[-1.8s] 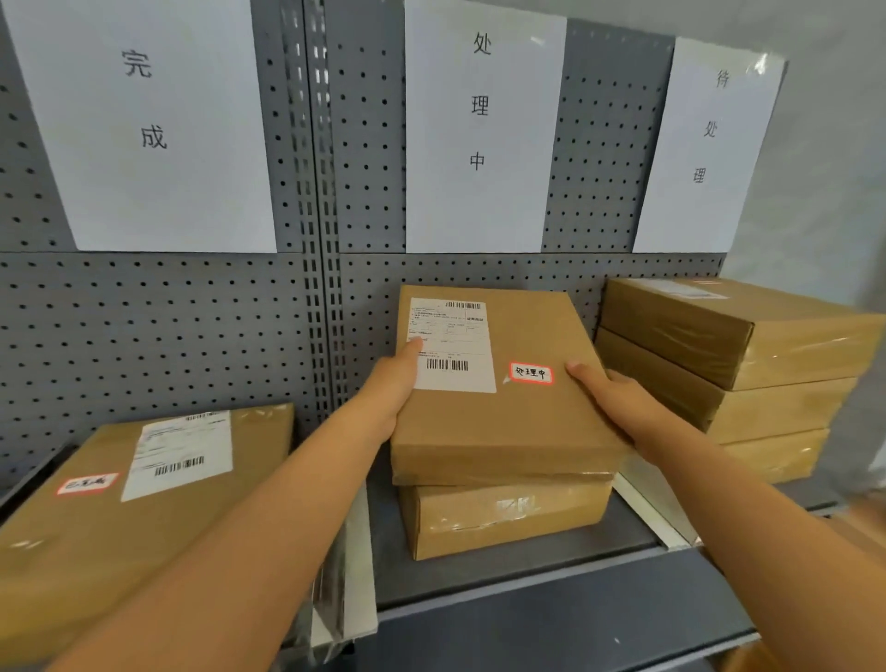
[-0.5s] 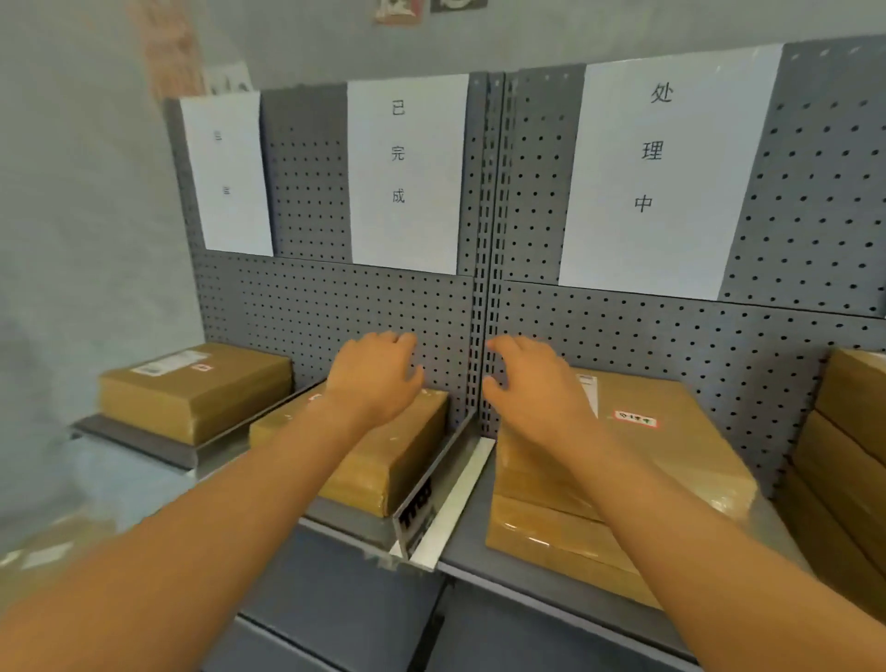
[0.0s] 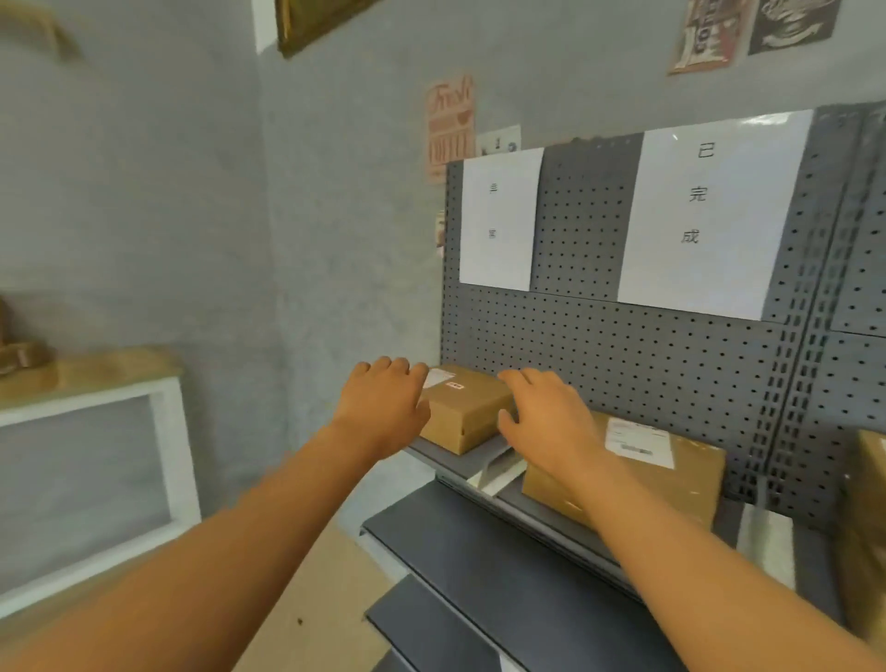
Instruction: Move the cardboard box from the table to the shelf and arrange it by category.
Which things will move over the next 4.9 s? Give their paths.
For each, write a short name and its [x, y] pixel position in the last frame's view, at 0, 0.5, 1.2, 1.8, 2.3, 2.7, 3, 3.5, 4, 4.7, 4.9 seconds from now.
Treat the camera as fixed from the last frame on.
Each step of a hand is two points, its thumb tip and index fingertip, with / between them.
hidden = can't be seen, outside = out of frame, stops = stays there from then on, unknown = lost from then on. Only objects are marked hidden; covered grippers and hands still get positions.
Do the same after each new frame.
left hand: [427, 393]/[423, 367] [128, 394]/[127, 374] outside outside outside outside outside outside outside outside outside
right hand: [503, 403]/[499, 367] [224, 390]/[226, 367] [8, 367]/[1, 345] outside outside outside outside outside outside outside outside

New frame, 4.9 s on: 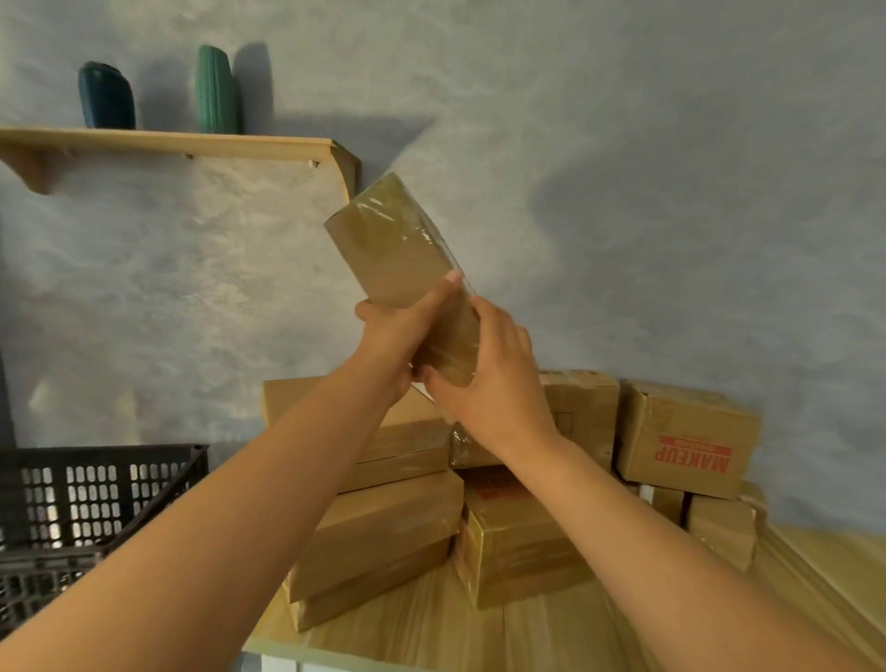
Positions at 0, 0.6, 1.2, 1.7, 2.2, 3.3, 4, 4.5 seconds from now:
taped cardboard box with red seal label: [408, 277] [433, 315] [455, 338] [497, 406] [704, 522] hidden hidden hidden
left hand: [460, 272]/[404, 300] [345, 275]/[371, 297] [371, 311]/[392, 330] [423, 371]/[445, 394] [600, 454]/[630, 484] unknown
right hand: [421, 364]/[471, 291] [505, 340]/[535, 328] [551, 345]/[551, 345] [612, 421]/[607, 419] outside unknown

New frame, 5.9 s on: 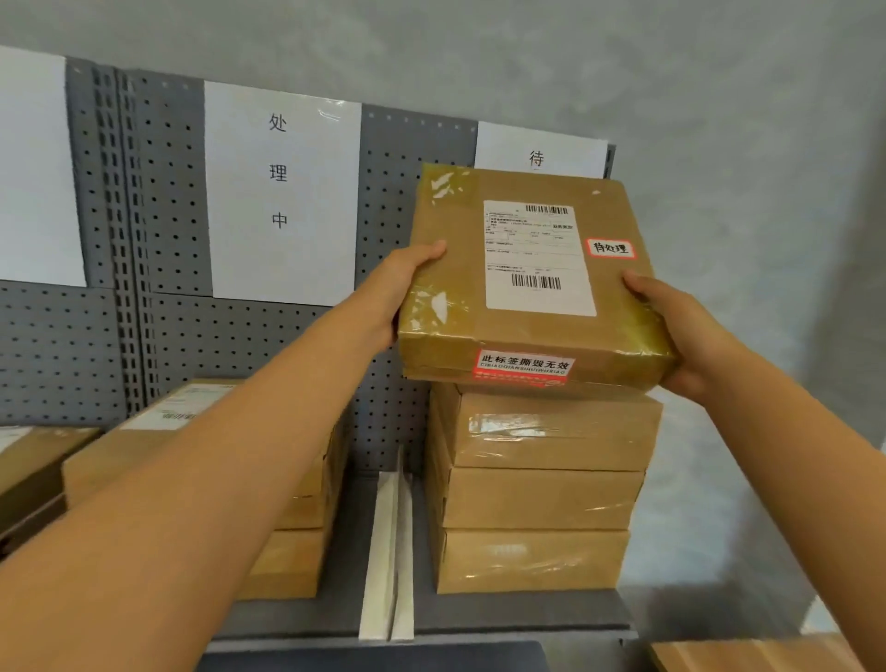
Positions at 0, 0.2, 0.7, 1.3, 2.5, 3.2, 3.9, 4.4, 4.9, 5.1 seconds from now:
taped cardboard box with red seal label: [533, 277] [557, 298] [558, 339] [554, 348] hidden hidden hidden hidden hidden hidden
left hand: [448, 249]/[460, 262] [484, 265]/[491, 279] [482, 293]/[491, 313] [455, 291]/[453, 304] unknown
right hand: [623, 278]/[601, 285] [636, 285]/[620, 298] [615, 308]/[610, 335] [634, 298]/[644, 302] outside unknown

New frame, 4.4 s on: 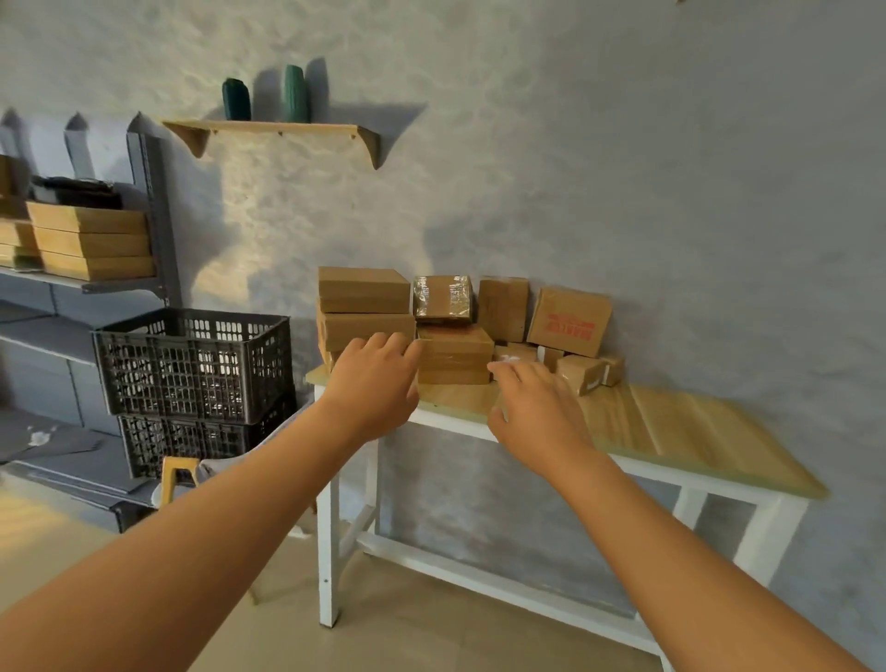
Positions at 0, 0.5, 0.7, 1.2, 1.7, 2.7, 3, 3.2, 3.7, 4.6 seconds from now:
cardboard box with taped side seam and 异常件 sticker: [364, 290] [364, 290] [364, 290] [364, 290] [361, 290] [357, 282] [358, 270] [352, 260] [342, 228] [332, 243]
left hand: [421, 375]/[424, 336] [353, 313]/[355, 287] [327, 299]/[332, 278] [322, 273]/[318, 259] [337, 270]/[329, 282] [334, 264]/[335, 275] [327, 257]/[331, 255] [324, 247]/[329, 243] [342, 230]/[344, 227] [304, 223]/[319, 231]
right hand: [500, 404]/[491, 364] [404, 320]/[402, 294] [385, 313]/[385, 291] [374, 283]/[384, 270] [387, 273]/[406, 276] [380, 274]/[405, 277] [378, 264]/[402, 279] [380, 260]/[384, 271] [340, 233]/[382, 229] [355, 254]/[387, 250]

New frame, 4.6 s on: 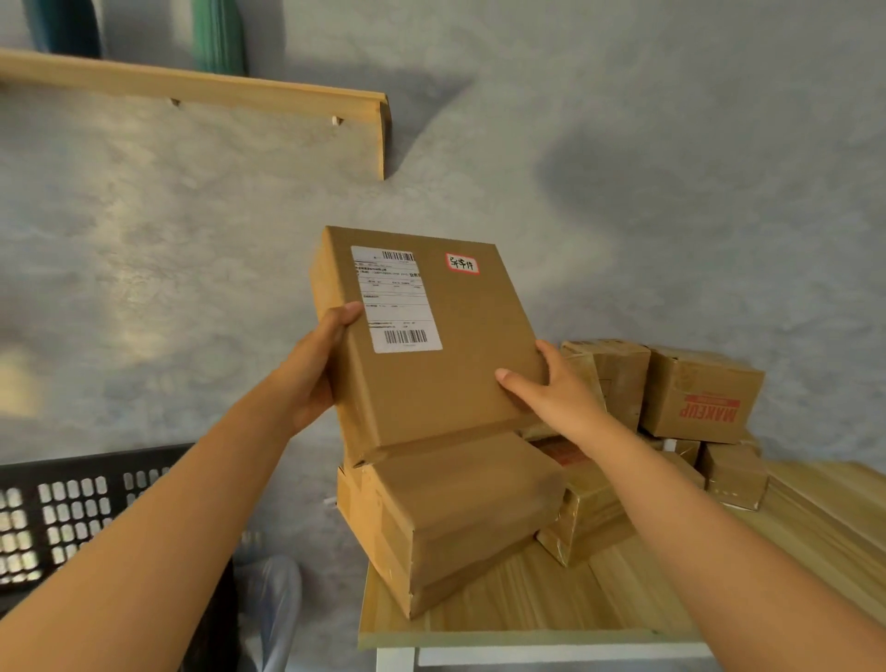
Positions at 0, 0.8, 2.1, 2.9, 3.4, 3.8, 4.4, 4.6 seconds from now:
cardboard box with taped side seam and 异常件 sticker: [429, 342] [457, 378] hidden hidden hidden hidden hidden hidden
left hand: [365, 303]/[381, 313] [372, 324]/[398, 343] unknown
right hand: [495, 364]/[527, 340] [535, 359]/[545, 370] unknown

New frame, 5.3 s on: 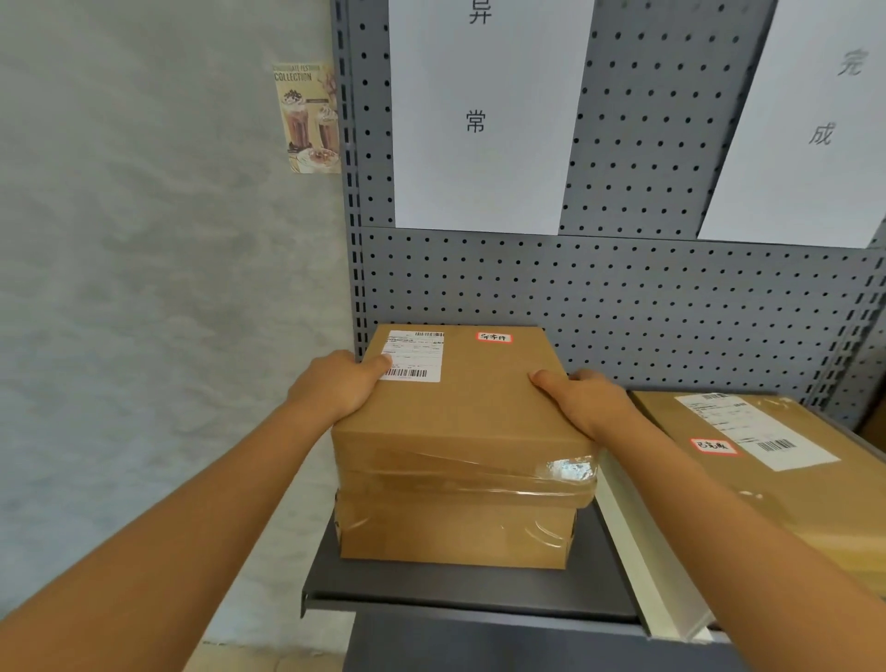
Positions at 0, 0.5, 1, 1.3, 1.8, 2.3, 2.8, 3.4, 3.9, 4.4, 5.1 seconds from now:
cardboard box with taped side seam and 异常件 sticker: [464, 409] [486, 420] [486, 420] hidden hidden hidden hidden hidden hidden hidden hidden
left hand: [385, 351]/[364, 371] [268, 383]/[247, 349] unknown
right hand: [533, 368]/[558, 386] [373, 380]/[363, 337] outside unknown

